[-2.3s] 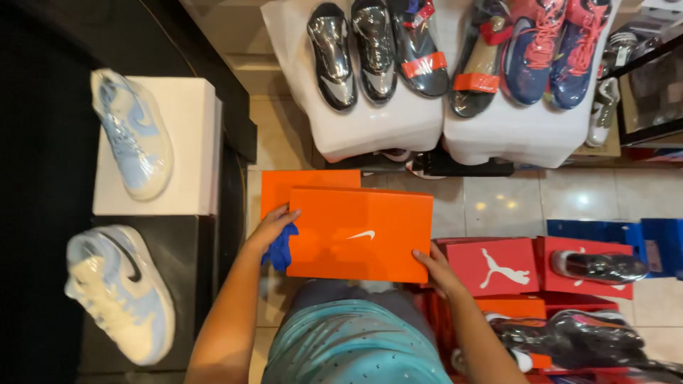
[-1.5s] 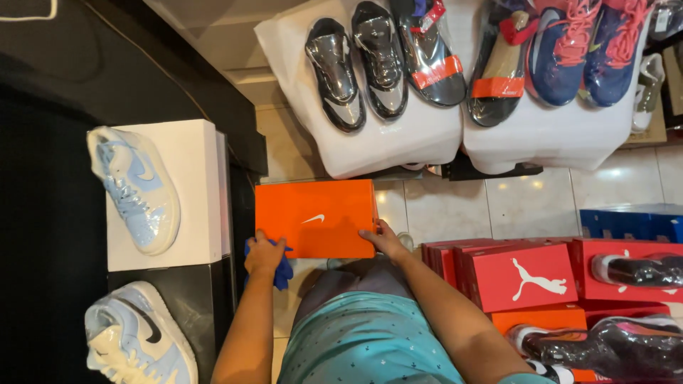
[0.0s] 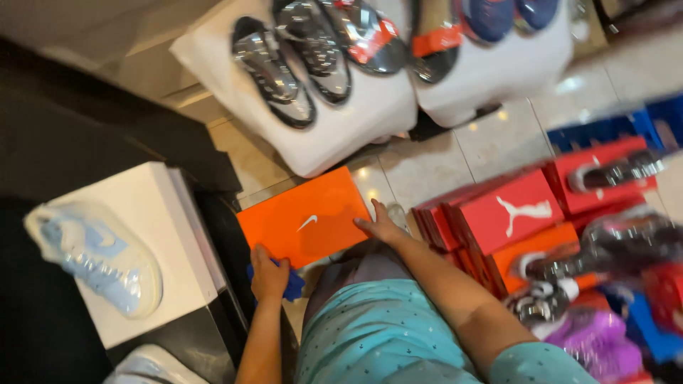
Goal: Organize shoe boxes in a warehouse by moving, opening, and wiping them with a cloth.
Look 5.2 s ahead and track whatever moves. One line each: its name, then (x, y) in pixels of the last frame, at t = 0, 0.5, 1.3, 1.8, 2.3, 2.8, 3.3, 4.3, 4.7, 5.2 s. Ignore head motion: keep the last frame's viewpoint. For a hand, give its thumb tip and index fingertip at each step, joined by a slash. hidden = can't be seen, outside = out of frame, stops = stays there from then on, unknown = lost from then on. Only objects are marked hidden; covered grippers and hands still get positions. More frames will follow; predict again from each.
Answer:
orange Nike shoe box: (306, 221) (295, 248) (295, 248) hidden hidden hidden hidden hidden hidden hidden
blue cloth: (288, 283) (407, 300) (616, 315) (680, 324) (671, 377) outside outside (625, 378) (583, 294) (551, 284)
left hand: (283, 259)/(258, 246) (400, 298)/(413, 275) (610, 330)/(599, 288) (674, 314)/outside (671, 359)/(682, 364) outside outside (576, 284)/(568, 282) (527, 244)/(525, 238) (557, 253)/(555, 250)
right hand: (354, 216)/(373, 199) (426, 294)/(414, 272) (619, 336)/(628, 301) outside (658, 362)/(655, 371) outside outside (629, 363)/(604, 377) (562, 285)/(571, 298) (542, 267)/(557, 269)

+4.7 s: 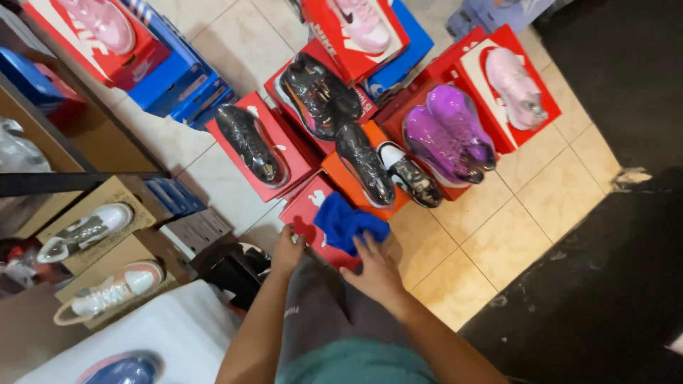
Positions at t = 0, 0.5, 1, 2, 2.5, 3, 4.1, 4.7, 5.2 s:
blue cloth: (349, 223) (342, 185) (353, 207) (344, 177) (362, 201) (342, 167) (355, 250) (371, 225) (335, 192)
red Puma shoe box: (323, 222) (323, 222) (335, 181) (330, 183) (336, 183) (335, 190) (339, 190) (344, 189) (340, 179)
left hand: (302, 235)/(294, 226) (305, 173)/(302, 164) (311, 169)/(314, 157) (304, 170)/(307, 157) (326, 176)/(313, 161) (325, 176)/(312, 162) (328, 177)/(312, 163) (328, 176)/(312, 162) (311, 167)/(304, 156)
right hand: (342, 271)/(355, 236) (324, 193)/(324, 174) (338, 214)/(344, 196) (329, 186)/(334, 165) (352, 221)/(363, 195) (335, 151)/(338, 157) (361, 225)/(357, 230) (364, 212)/(360, 214) (346, 199)/(354, 189)

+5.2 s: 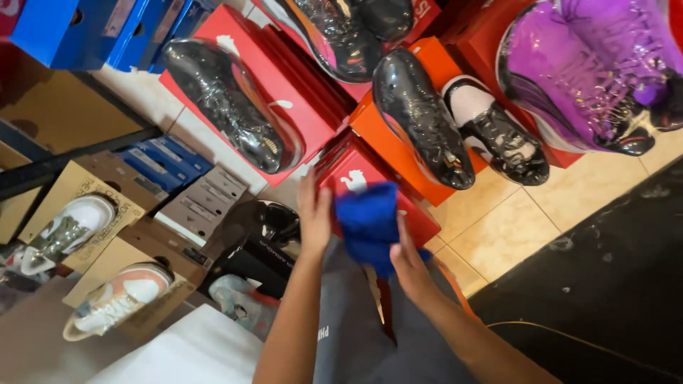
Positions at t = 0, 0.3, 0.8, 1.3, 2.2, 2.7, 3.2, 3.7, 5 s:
blue cloth: (371, 226) (349, 220) (366, 184) (348, 200) (353, 235) (421, 205) (455, 193) (439, 207) (460, 213)
red Puma shoe box: (376, 203) (357, 206) (366, 212) (373, 206) (367, 215) (382, 209) (397, 196) (385, 200) (397, 194)
left hand: (328, 188)/(314, 168) (377, 237)/(366, 209) (360, 149)/(346, 143) (324, 176)/(322, 177) (330, 236)/(323, 227) (423, 187)/(381, 160) (466, 196)/(463, 163) (442, 207)/(448, 184) (466, 233)/(469, 201)
right hand: (392, 243)/(399, 212) (383, 241)/(402, 196) (389, 248)/(402, 204) (390, 245)/(409, 197) (393, 252)/(412, 199) (471, 281)/(467, 219) (509, 270)/(503, 205) (495, 266)/(488, 202) (518, 259)/(504, 192)

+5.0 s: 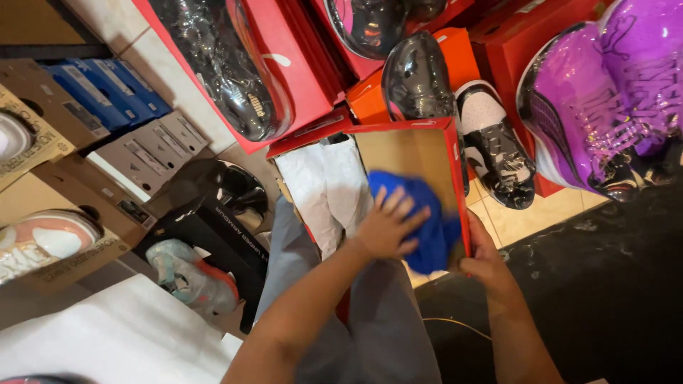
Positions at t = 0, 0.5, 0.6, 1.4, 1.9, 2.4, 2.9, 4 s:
blue cloth: (418, 221) (408, 202) (397, 224) (289, 218) (303, 220) (290, 227) (342, 285) (444, 165)
red Puma shoe box: (361, 192) (361, 193) (354, 195) (326, 197) (334, 196) (359, 215) (446, 255) (522, 195)
left hand: (420, 241)/(429, 211) (400, 207)/(407, 177) (383, 226)/(392, 206) (293, 210)/(275, 178) (307, 197)/(290, 155) (304, 192)/(281, 164) (343, 250)/(329, 233) (460, 147)/(448, 140)
right hand: (463, 272)/(462, 207) (455, 275)/(457, 215) (430, 278)/(448, 221) (327, 265)/(323, 230) (356, 236)/(364, 224) (361, 237)/(367, 220) (429, 260)/(422, 251) (504, 191)/(506, 190)

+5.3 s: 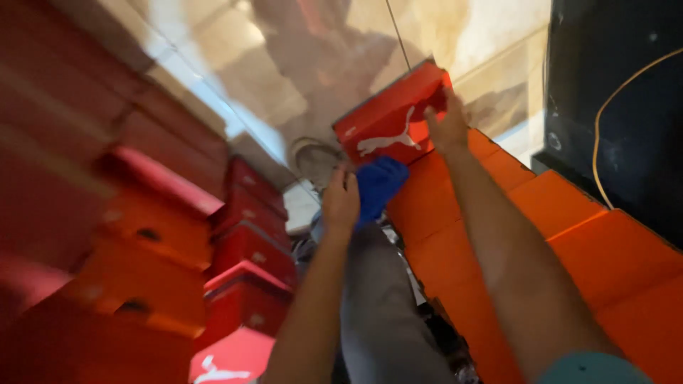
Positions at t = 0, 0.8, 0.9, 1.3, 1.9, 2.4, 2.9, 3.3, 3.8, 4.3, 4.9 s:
blue cloth: (376, 187) outside hidden hidden hidden hidden hidden hidden hidden hidden hidden
left hand: (352, 176)/(344, 166) outside unknown
right hand: (427, 109)/(446, 89) outside unknown

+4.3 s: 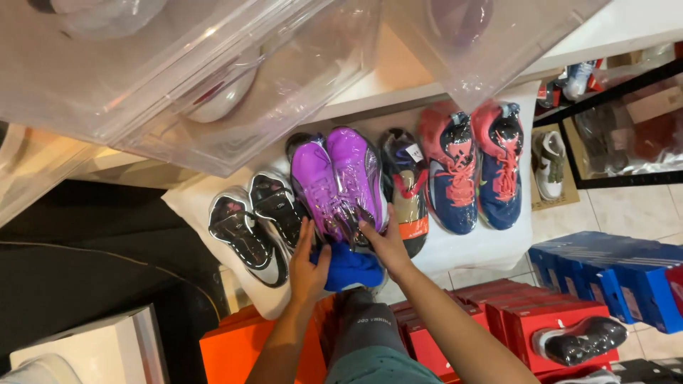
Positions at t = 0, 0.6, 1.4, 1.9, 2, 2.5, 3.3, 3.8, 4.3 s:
blue cloth: (350, 269) (472, 358) (429, 365) outside outside outside outside outside outside
red Puma shoe box: (438, 341) (438, 341) (442, 352) (467, 372) outside outside outside outside outside
pair of purple sneakers: (338, 185) (370, 228) hidden hidden hidden hidden hidden hidden hidden
left hand: (328, 248)/(313, 220) (473, 332)/(470, 326) (450, 351)/(440, 323) (470, 370)/(465, 352) outside/(492, 380) outside outside outside outside
right hand: (354, 218)/(387, 201) outside/(486, 327) (441, 359)/(440, 375) outside outside outside outside outside outside

